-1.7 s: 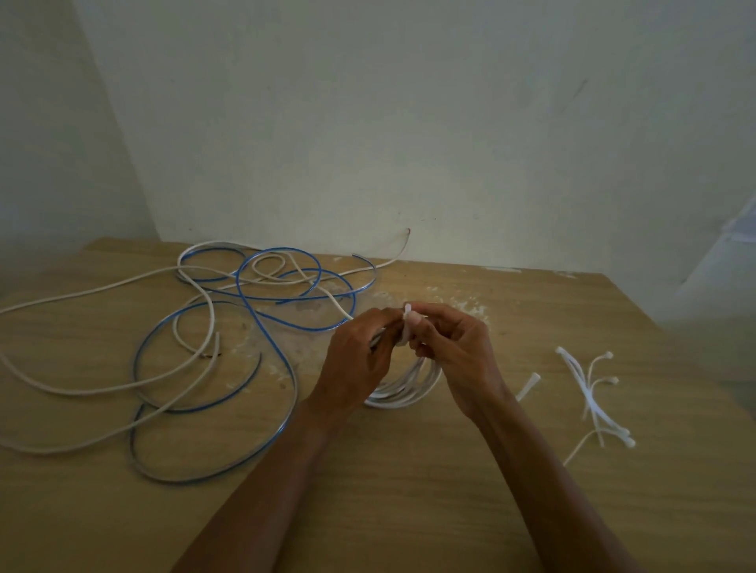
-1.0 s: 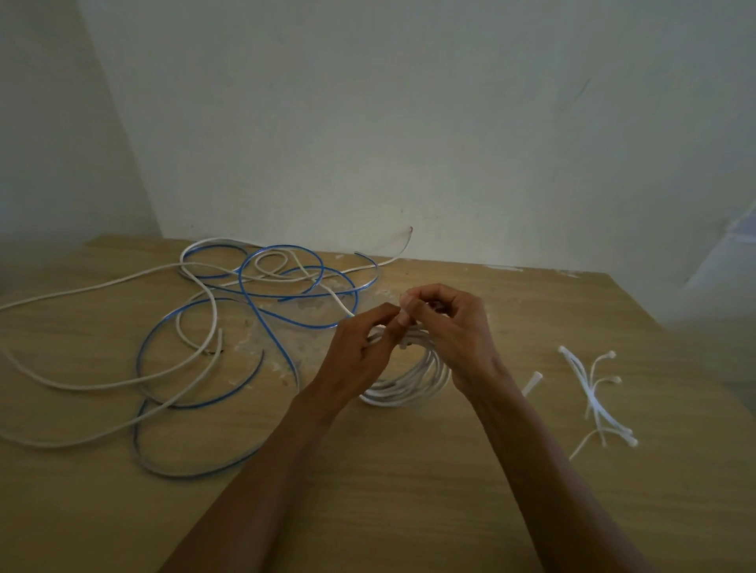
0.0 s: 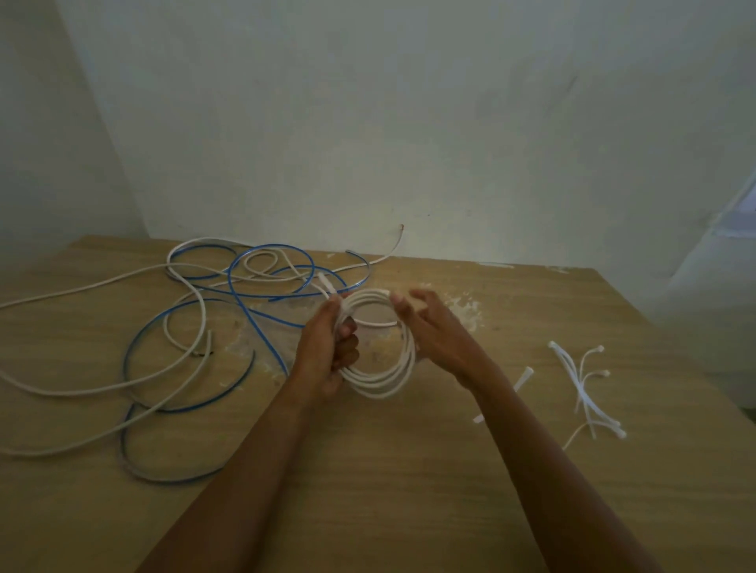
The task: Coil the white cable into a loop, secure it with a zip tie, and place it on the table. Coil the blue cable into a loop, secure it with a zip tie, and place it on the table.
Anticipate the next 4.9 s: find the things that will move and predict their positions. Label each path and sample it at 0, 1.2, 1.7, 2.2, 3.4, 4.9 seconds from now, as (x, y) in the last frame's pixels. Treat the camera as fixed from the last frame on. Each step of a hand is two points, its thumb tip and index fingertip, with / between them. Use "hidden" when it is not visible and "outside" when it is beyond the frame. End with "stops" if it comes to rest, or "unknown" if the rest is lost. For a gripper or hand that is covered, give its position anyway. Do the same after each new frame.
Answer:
coiled white cable: (376, 343) (456, 267) (487, 272) stops
white zip tie: (332, 294) (426, 309) (488, 294) (483, 299) stops
blue cable: (273, 351) (273, 351) (273, 351) (273, 351) (398, 302) (415, 304)
left hand: (339, 299)/(359, 296) (417, 371)/(402, 321) (400, 358)/(384, 318) (398, 375)/(391, 356) (379, 328)/(389, 299) (334, 306)/(344, 320)
right hand: (392, 295)/(401, 297) (470, 289)/(467, 290) (472, 301)/(481, 286) (344, 319)/(353, 320) (393, 315)/(395, 302) (412, 313)/(410, 307)

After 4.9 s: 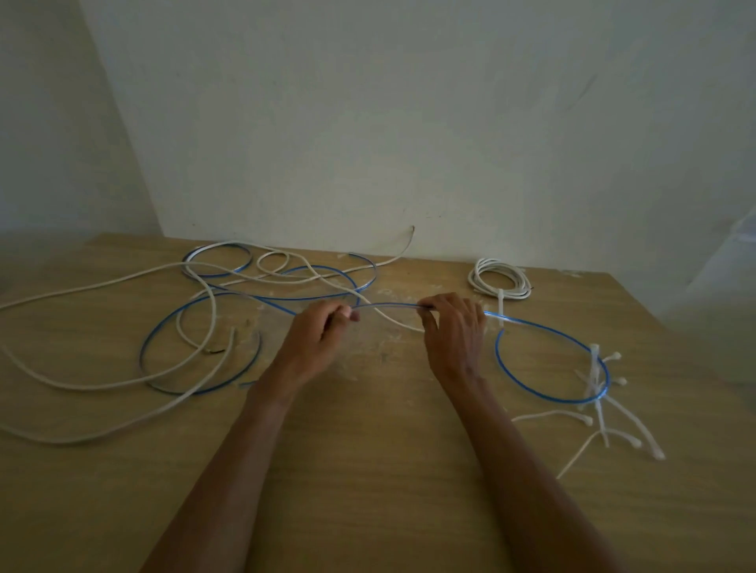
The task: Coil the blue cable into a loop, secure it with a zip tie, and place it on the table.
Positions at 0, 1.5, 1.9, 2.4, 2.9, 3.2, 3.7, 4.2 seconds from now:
blue cable: (425, 306) (372, 192) (395, 215) (382, 187) (387, 209) (389, 218) (401, 204) (419, 226)
left hand: (344, 306)/(354, 320) (324, 318)/(337, 284) (295, 280)/(304, 281) (333, 310)/(349, 281) (307, 277)/(325, 290) (271, 273)/(305, 266) (317, 290)/(317, 288) (337, 328)/(347, 303)
right hand: (422, 314)/(420, 309) (380, 205)/(367, 196) (405, 220)/(395, 214) (382, 190)/(387, 195) (382, 208)/(400, 216) (381, 219)/(397, 242) (403, 205)/(408, 215) (393, 175)/(383, 162)

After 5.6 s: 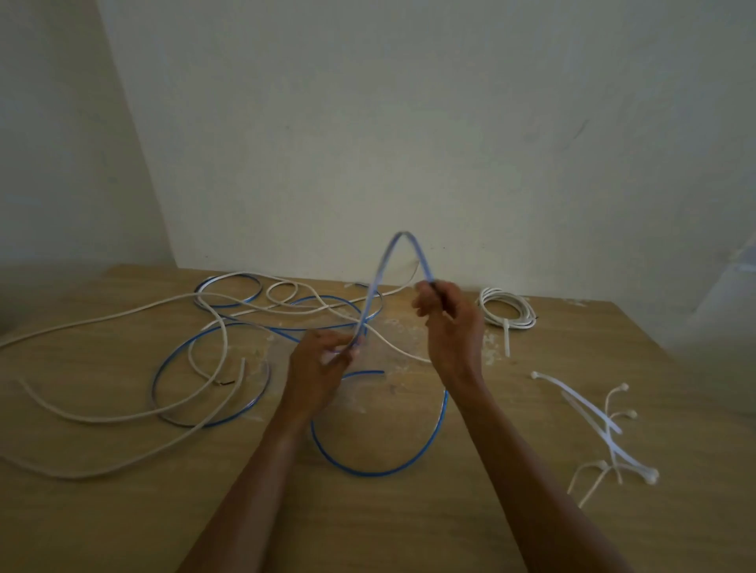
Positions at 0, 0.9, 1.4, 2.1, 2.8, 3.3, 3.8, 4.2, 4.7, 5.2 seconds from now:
blue cable: (430, 281) (456, 288) (455, 350) (426, 308) (356, 373) (396, 345) (386, 332) (378, 359) (371, 354) (367, 356)
left hand: (355, 349)/(359, 337) (259, 303)/(265, 299) (378, 365)/(376, 365) (316, 343)/(312, 351) (312, 321)/(328, 318) (304, 311)/(300, 330) (331, 323)/(327, 350) (355, 321)/(381, 346) (369, 331)/(378, 347) (339, 328)/(338, 355)
right hand: (424, 290)/(415, 291) (463, 290)/(464, 310) (436, 292)/(418, 284) (431, 306)/(432, 310) (355, 378)/(357, 376) (422, 320)/(412, 320) (441, 291)/(426, 280) (381, 330)/(376, 312) (401, 324)/(409, 306) (390, 349)/(381, 323)

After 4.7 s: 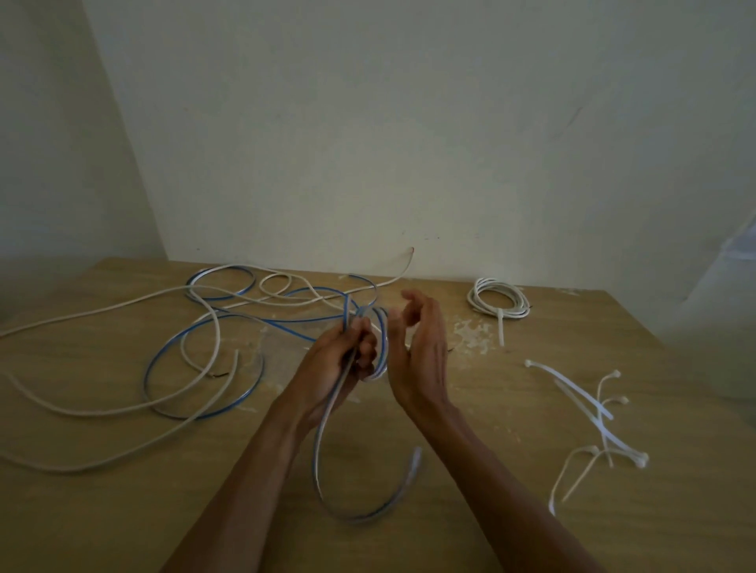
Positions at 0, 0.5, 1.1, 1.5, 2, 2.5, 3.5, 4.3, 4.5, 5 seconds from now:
blue cable: (364, 343) (360, 345) (316, 329) (360, 340) (375, 348) (372, 376) (384, 386) (359, 367) (352, 363) (341, 351)
white zip tie: (572, 384) (572, 384) (572, 384) (572, 384) (572, 384) (572, 384) (532, 365) (401, 293) (372, 340) (367, 356)
left hand: (361, 320)/(371, 336) (331, 318)/(330, 345) (268, 326)/(274, 354) (324, 316)/(334, 345) (370, 332)/(367, 339) (350, 336)/(357, 350) (348, 345)/(364, 350) (317, 339)/(324, 344) (309, 334)/(316, 342) (293, 330)/(300, 333)
right hand: (394, 312)/(401, 294) (383, 338)/(374, 312) (370, 336)/(384, 329) (402, 333)/(397, 313) (410, 338)/(405, 315) (389, 334)/(393, 304) (541, 359)/(539, 351) (425, 269)/(428, 261) (399, 302)/(397, 283) (391, 346)/(402, 346)

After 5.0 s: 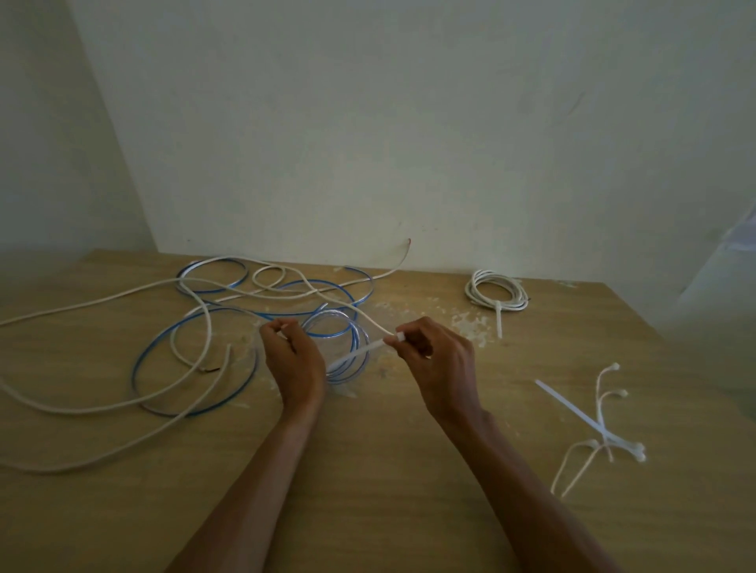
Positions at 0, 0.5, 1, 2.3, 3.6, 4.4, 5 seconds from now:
blue cable: (337, 345) (373, 355) (380, 371) (382, 379) (384, 382) (401, 403) (417, 401)
white zip tie: (363, 351) (357, 333) (363, 321) (397, 331) (408, 351) (430, 337) (438, 322)
left hand: (286, 324)/(294, 326) (336, 325)/(342, 334) (353, 317)/(372, 330) (382, 331)/(382, 321) (397, 342)/(390, 305) (412, 353)/(407, 363) (416, 348)/(413, 362)
right hand: (388, 340)/(399, 339) (372, 357)/(387, 354) (375, 351)/(385, 345) (398, 333)/(402, 325) (403, 339)/(401, 336) (442, 304)/(440, 306) (424, 318)/(420, 324)

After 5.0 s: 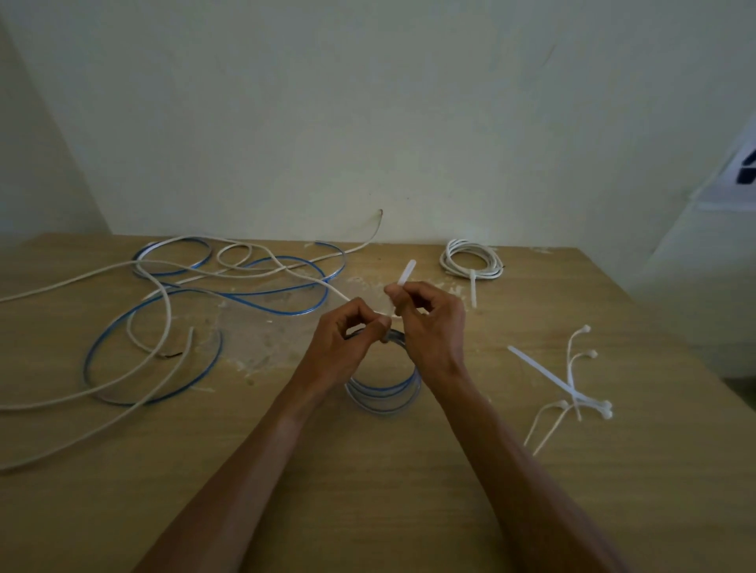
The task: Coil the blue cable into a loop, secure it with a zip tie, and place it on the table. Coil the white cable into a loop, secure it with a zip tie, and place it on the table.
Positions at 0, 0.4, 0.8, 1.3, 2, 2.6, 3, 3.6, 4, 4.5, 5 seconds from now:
blue cable: (384, 373) (364, 348) (332, 363) (371, 293) (470, 245) stops
white zip tie: (398, 291) (375, 283) (373, 338) (406, 302) (474, 254) (467, 276) stops
long white cable: (163, 292) (163, 292) (163, 292) (163, 292) (163, 292) (163, 292) (156, 290) (155, 281) (196, 289) (217, 295) (210, 297)
left hand: (385, 320)/(382, 335) (361, 315)/(362, 309) (322, 300)/(327, 309) (304, 295)/(298, 284) (360, 333)/(338, 304) (361, 337)/(343, 312) (352, 327)/(340, 313) (363, 325)/(373, 310) (317, 295)/(325, 318) (287, 304)/(288, 302) (343, 308)/(330, 316)
right hand: (392, 289)/(388, 296) (376, 282)/(374, 278) (387, 293)/(401, 269) (426, 308)/(416, 314) (474, 273)/(465, 272) (475, 268)/(480, 276) (363, 313)/(361, 309) (352, 313)/(353, 269) (457, 267)/(456, 263) (378, 256)/(367, 264) (373, 244)/(358, 277)

